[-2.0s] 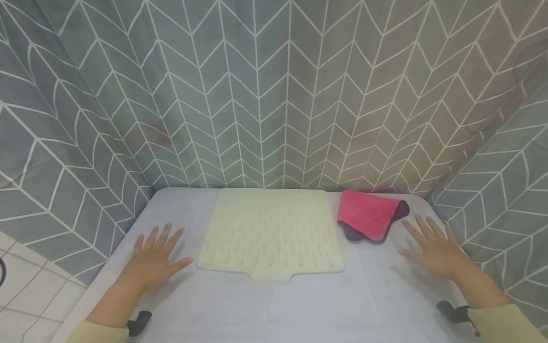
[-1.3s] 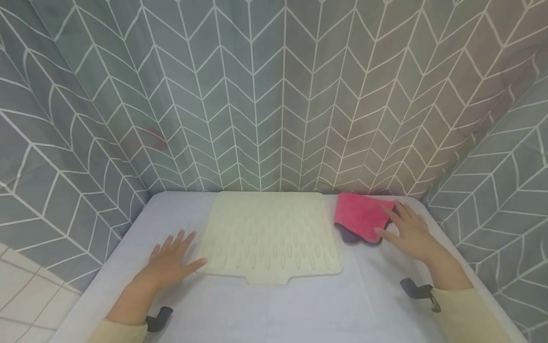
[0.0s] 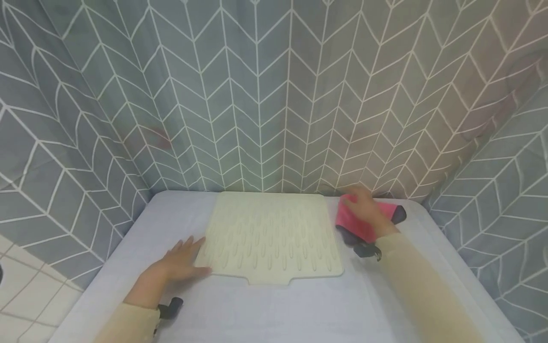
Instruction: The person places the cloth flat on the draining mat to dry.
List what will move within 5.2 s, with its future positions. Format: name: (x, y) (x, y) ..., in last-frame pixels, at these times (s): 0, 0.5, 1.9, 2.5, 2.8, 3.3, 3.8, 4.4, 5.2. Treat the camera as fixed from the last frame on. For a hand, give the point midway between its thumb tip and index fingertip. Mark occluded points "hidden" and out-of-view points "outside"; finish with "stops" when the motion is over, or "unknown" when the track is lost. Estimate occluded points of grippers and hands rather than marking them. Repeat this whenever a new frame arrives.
pink cloth with dark gray trim: (360, 221) (358, 222) (360, 223) (337, 209) (321, 210) (293, 209) (272, 219) (271, 227) (274, 225)
right hand: (344, 194) (343, 198) (363, 194) (348, 181) (328, 179) (300, 177) (277, 187) (270, 205) (288, 199)

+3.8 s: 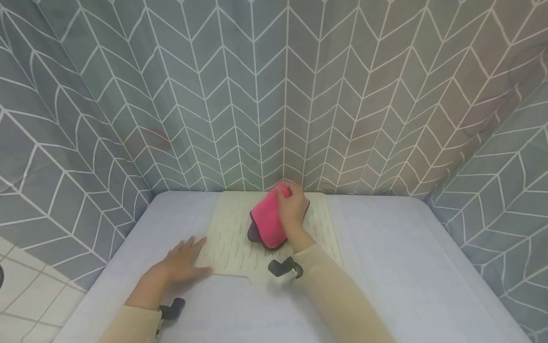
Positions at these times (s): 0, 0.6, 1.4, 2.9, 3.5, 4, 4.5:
pink cloth with dark gray trim: (271, 218) (271, 226) (274, 225) (278, 223) (276, 212) (269, 219) (263, 232)
left hand: (204, 256) (205, 256) (204, 256) (255, 231) (248, 212) (235, 217) (227, 230)
right hand: (277, 186) (271, 204) (288, 198) (304, 215) (311, 203) (307, 218) (301, 242)

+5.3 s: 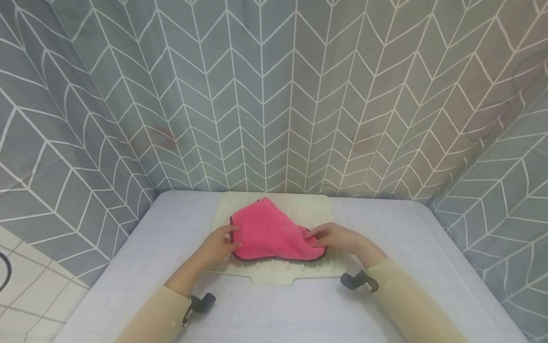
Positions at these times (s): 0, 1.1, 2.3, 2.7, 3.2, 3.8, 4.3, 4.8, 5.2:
pink cloth with dark gray trim: (270, 233) (276, 225) (275, 240) (275, 240) (276, 241) (277, 241) (278, 235) (279, 241) (279, 241)
left hand: (238, 238) (230, 228) (230, 247) (230, 238) (229, 219) (233, 219) (229, 221) (233, 232) (236, 226)
right hand: (308, 244) (318, 225) (317, 254) (319, 251) (316, 222) (310, 218) (319, 218) (320, 233) (317, 226)

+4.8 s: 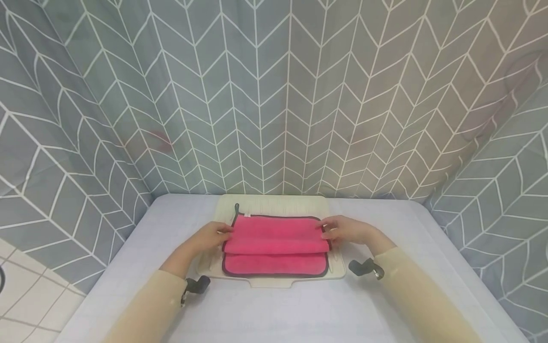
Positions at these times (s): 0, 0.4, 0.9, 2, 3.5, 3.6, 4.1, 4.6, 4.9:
left hand: (231, 234) (234, 229) (232, 213) (233, 211) (251, 207) (253, 208) (256, 213) (253, 215) (253, 221)
right hand: (318, 235) (315, 228) (315, 207) (311, 203) (299, 204) (297, 207) (296, 210) (301, 208) (304, 213)

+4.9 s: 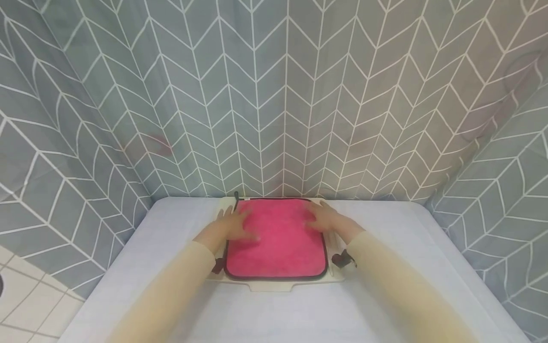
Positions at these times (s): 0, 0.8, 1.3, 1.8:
left hand: (253, 224) (238, 246) (239, 254) (235, 260)
right hand: (303, 215) (312, 237) (309, 252) (311, 260)

